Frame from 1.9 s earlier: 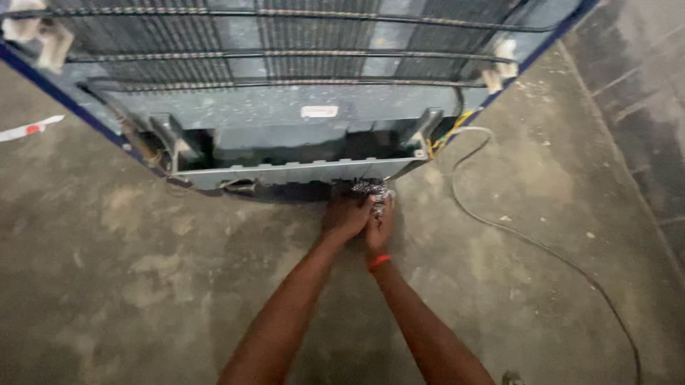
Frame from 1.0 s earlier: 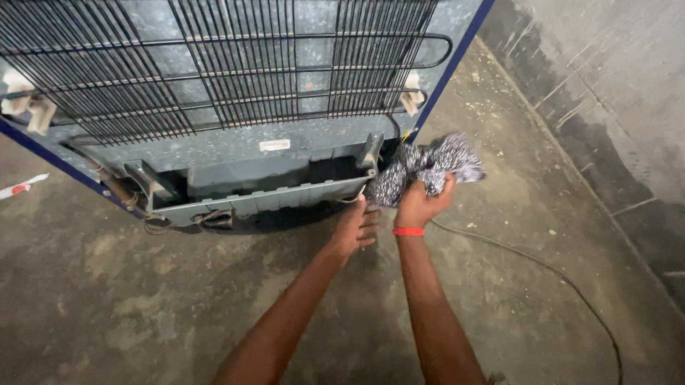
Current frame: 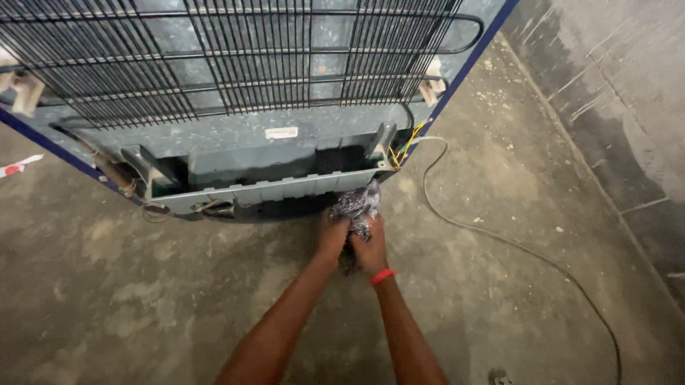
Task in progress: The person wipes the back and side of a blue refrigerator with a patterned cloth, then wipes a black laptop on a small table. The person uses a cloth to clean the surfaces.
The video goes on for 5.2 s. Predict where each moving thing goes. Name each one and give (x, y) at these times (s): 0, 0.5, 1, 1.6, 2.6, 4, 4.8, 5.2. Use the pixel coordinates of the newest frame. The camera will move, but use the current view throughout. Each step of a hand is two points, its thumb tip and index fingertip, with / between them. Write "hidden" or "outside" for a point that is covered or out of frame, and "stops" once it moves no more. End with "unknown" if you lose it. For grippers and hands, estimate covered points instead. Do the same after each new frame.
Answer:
black-and-white patterned cloth: (356, 212) (408, 205) (378, 219) (344, 241) (213, 228) hidden outside hidden
left hand: (348, 217)/(342, 206) (365, 235)/(361, 212) (348, 241)/(341, 220) (321, 248)/(311, 233) (179, 239)/(185, 234) unknown
right hand: (356, 231)/(360, 215) (406, 206)/(410, 200) (375, 221)/(381, 217) (333, 246)/(329, 243) (206, 286)/(227, 260) outside outside outside

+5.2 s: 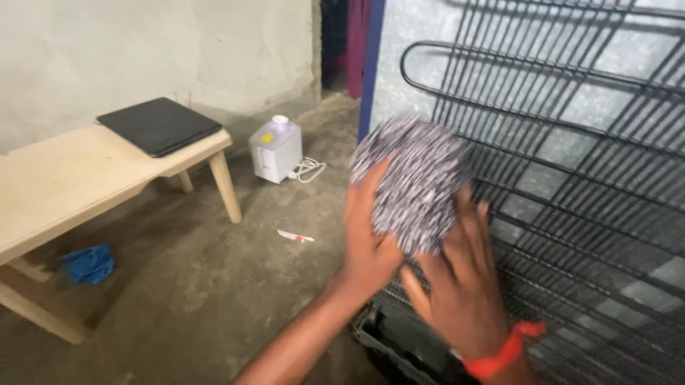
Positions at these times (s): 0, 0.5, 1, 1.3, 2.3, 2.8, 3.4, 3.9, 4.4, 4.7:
black-and-white patterned cloth: (412, 182) (385, 252) (392, 292) (434, 313) outside (573, 74) (527, 91) (500, 103) (443, 84) (463, 79)
left hand: (402, 221)/(383, 165) (394, 280)/(378, 248) (391, 317)/(383, 299) (430, 346)/(423, 324) outside (550, 94)/(532, 65) (513, 80)/(522, 69) (497, 61)/(526, 74) (410, 61)/(484, 44) (446, 92)/(506, 57)
right hand: (402, 271)/(410, 232) (392, 304)/(386, 287) (396, 357)/(392, 327) (425, 376)/(422, 344) (674, 135)/outside (512, 115)/(572, 67) (485, 140)/(531, 99) (454, 144)/(515, 127) (417, 136)/(480, 119) (423, 107)/(469, 63)

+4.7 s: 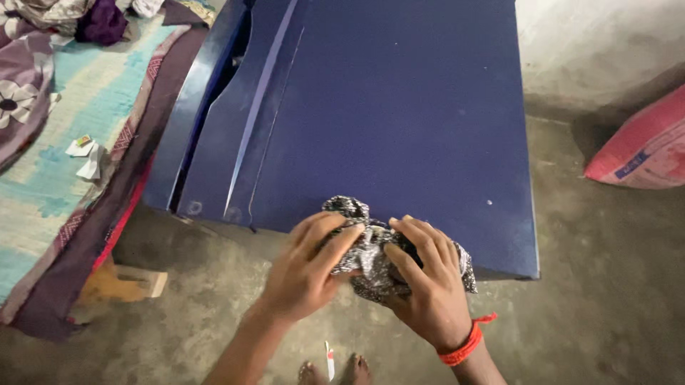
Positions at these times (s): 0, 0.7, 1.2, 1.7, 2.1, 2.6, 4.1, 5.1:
black-and-white patterned cloth: (377, 253) (367, 245) (405, 231) (487, 163) (574, 68) outside outside outside
left hand: (366, 271)/(360, 225) (376, 297)/(333, 235) (382, 312)/(345, 213) (470, 233)/(425, 118) (596, 40)/outside outside (436, 32)/outside (635, 49)/(629, 24)
right hand: (377, 288)/(388, 246) (375, 268)/(402, 243) (439, 235)/(480, 223) (481, 204)/(567, 159) (574, 102)/(625, 48) outside (538, 27)/outside (663, 67)/outside

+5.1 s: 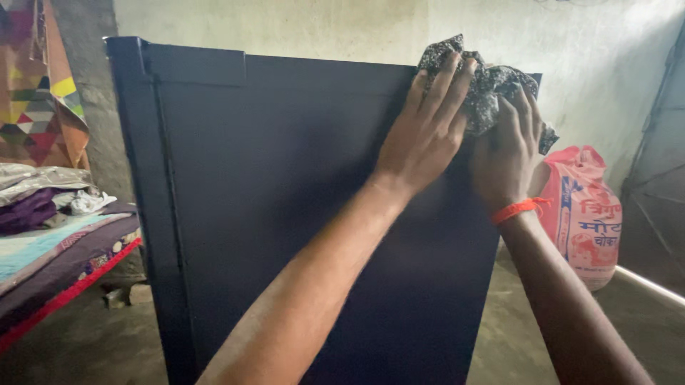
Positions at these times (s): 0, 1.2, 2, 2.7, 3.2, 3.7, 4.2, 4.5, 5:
black-and-white patterned cloth: (482, 91) (258, 59) (225, 83) (317, 62) (423, 81) (430, 84) (426, 97) stops
left hand: (460, 121)/(451, 111) (209, 76)/(227, 40) (205, 129)/(181, 87) (311, 102)/(297, 47) (401, 99)/(403, 64) (409, 85)/(423, 72) (418, 138)/(423, 86) (424, 150)/(428, 94) (434, 162)/(424, 93)
right hand: (494, 130)/(503, 93) (272, 95)/(269, 64) (240, 123)/(220, 96) (348, 101)/(337, 86) (441, 114)/(433, 85) (457, 108)/(453, 93) (420, 134)/(449, 100) (427, 148)/(449, 120) (425, 145)/(451, 109)

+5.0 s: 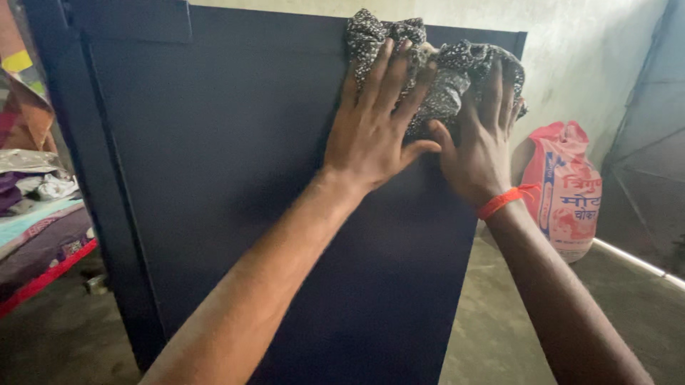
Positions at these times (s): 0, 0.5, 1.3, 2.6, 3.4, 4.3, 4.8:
black-and-white patterned cloth: (437, 77) (430, 99) (421, 57) (238, 47) (251, 150) (308, 113) (332, 100)
left hand: (439, 151)/(431, 68) (430, 173)/(422, 87) (421, 139)/(404, 50) (244, 113)/(198, 55) (269, 212)/(229, 163) (320, 178)/(294, 119) (340, 164)/(323, 104)
right hand: (431, 129)/(462, 88) (411, 159)/(453, 116) (402, 127)/(447, 68) (236, 117)/(246, 50) (258, 211)/(264, 157) (310, 173)/(329, 141) (330, 157)/(354, 133)

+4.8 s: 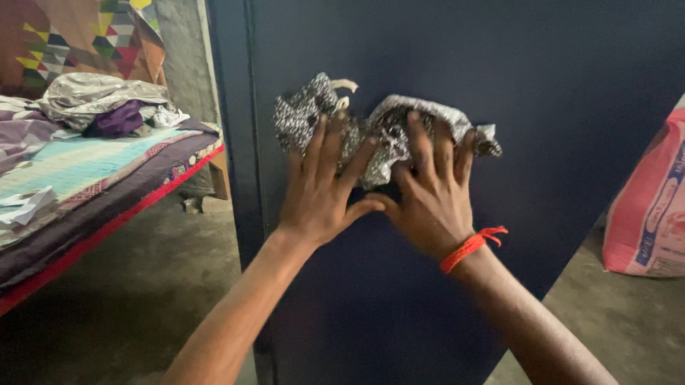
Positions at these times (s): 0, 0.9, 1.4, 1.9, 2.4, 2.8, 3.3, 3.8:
black-and-white patterned cloth: (380, 134) (425, 89) (462, 105) (462, 96) (461, 91) (470, 108) (470, 146) (469, 152)
left hand: (384, 208)/(374, 140) (422, 167)/(425, 98) (442, 134)/(440, 54) (432, 79)/(437, 57) (447, 147)/(449, 75) (470, 146)/(458, 94) (445, 175)/(463, 127) (435, 166)/(451, 138)
right hand: (370, 196)/(398, 171) (411, 156)/(445, 135) (422, 167)/(460, 115) (430, 151)/(476, 114) (439, 153)/(472, 117) (448, 165)/(478, 115) (438, 197)/(474, 155) (431, 201)/(477, 163)

